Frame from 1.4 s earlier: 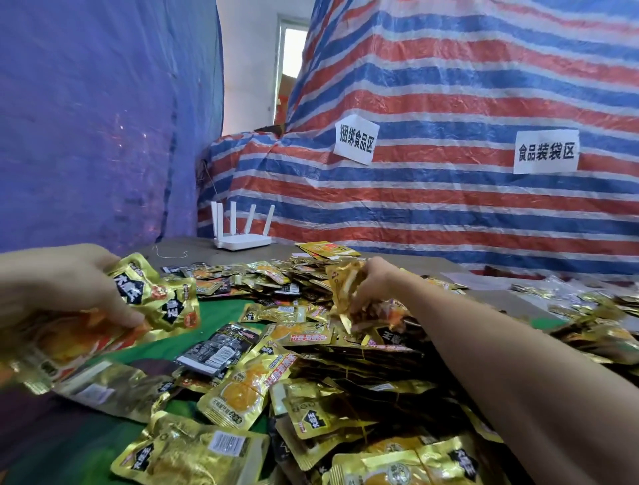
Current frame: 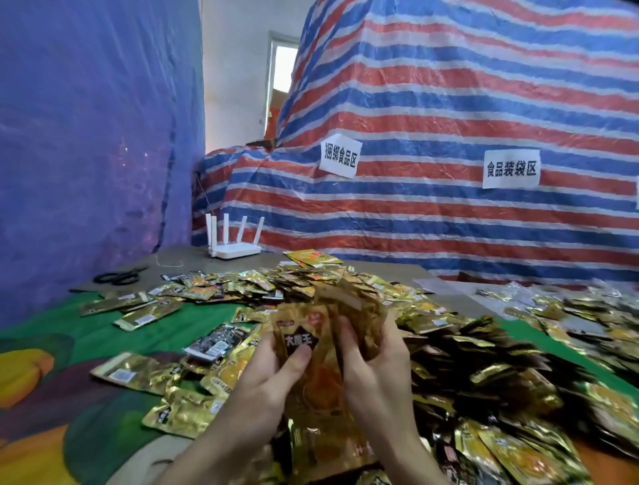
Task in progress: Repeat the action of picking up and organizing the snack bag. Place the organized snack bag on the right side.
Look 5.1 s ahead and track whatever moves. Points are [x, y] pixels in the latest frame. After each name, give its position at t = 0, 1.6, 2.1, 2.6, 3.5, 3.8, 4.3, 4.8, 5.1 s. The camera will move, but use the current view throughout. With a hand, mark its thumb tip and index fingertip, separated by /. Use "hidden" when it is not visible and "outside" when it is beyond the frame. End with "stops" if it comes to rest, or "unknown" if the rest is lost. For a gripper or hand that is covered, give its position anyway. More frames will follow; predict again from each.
stack of gold snack bags: [324, 350] hidden hidden [331, 392] [294, 388] [265, 371] [280, 390] [292, 397] [261, 353]
right hand: [338, 316]/[340, 305] [478, 373]/[474, 374] outside [567, 446]/[580, 472] [325, 364]/[322, 377] [365, 349]/[359, 359] [311, 373]/[310, 379] [346, 352]/[331, 322] [310, 384]/[325, 329]

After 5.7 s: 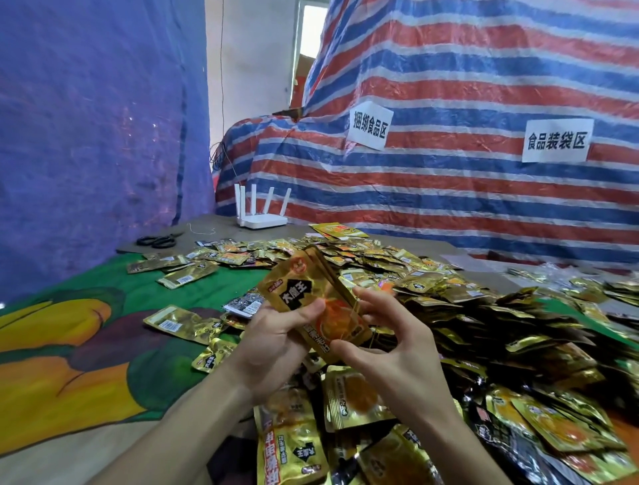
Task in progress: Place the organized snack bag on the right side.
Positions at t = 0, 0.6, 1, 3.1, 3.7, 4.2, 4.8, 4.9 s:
stack of black and gold snack bags: hidden hidden hidden hidden hidden [337, 267] [347, 242] [352, 234]
left hand: [317, 302]/[334, 289] [312, 291]/[336, 282] [324, 294]/[350, 300] [233, 301]/[214, 312] [291, 283]/[295, 270] [288, 282]/[289, 279] [288, 272]/[300, 261] [280, 266]/[295, 255]
right hand: [331, 349]/[350, 294] [324, 354]/[343, 291] [306, 347]/[347, 299] [376, 269]/[377, 256] [337, 288]/[358, 278] [340, 284]/[349, 272] [358, 229]/[352, 230] [366, 219]/[358, 224]

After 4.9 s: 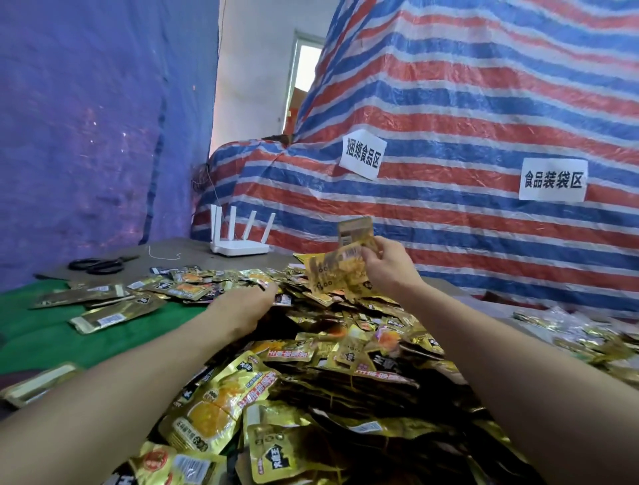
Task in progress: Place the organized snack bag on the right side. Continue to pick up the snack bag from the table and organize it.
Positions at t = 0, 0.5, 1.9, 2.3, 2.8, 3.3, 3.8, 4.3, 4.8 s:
stack of black and gold snack bags: [344, 265] [363, 299] [301, 410] [318, 399] outside [353, 441] outside outside [350, 477]
left hand: [247, 305]/[268, 290] [231, 292]/[219, 280] [229, 345]/[237, 342] [312, 427]/[303, 329] outside/[386, 430] outside/[386, 430] outside/[365, 476] outside outside/[361, 469]
right hand: [363, 247]/[353, 252] [366, 261]/[368, 277] [321, 410]/[337, 350] [303, 423]/[320, 344] [449, 394]/[351, 390] [396, 340]/[340, 392] outside outside outside

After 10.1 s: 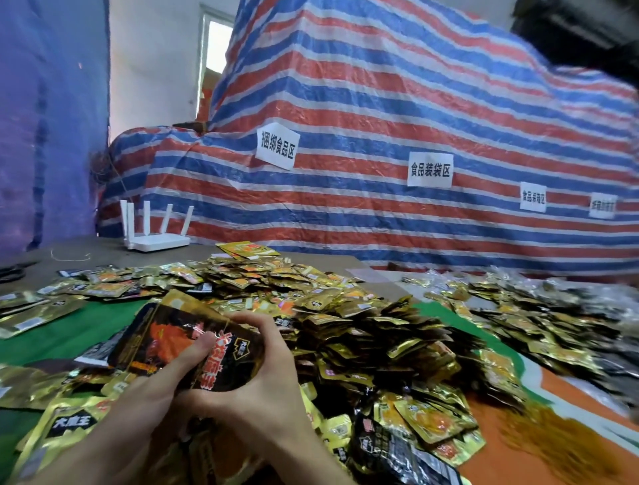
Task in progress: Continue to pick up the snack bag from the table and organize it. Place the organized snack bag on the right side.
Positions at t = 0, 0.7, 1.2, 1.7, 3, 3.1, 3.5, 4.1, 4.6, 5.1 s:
stack of black and gold snack bags: [190, 345] [191, 347] [334, 360] [361, 419] hidden hidden hidden hidden hidden hidden
stack of gold snack bags: hidden hidden hidden hidden hidden hidden [244, 304] [240, 296] [228, 268] [176, 283]
right hand: [180, 400]/[222, 318] [206, 371]/[219, 338] [331, 369]/[338, 343] [395, 466]/[373, 424] [257, 299]/[273, 298] [249, 298]/[273, 300] [256, 304]/[273, 306] [259, 289]/[264, 280] [269, 254]/[264, 251] [267, 262]/[260, 260]

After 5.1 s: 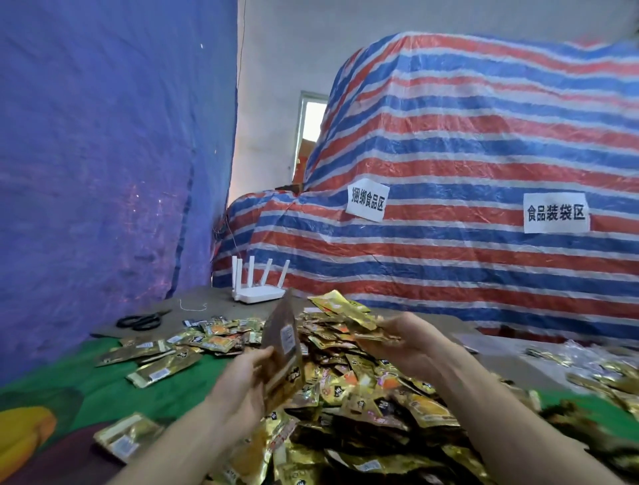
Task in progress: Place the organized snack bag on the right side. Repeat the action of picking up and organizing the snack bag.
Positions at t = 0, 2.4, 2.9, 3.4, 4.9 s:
stack of gold snack bags: [283, 352] hidden hidden outside outside

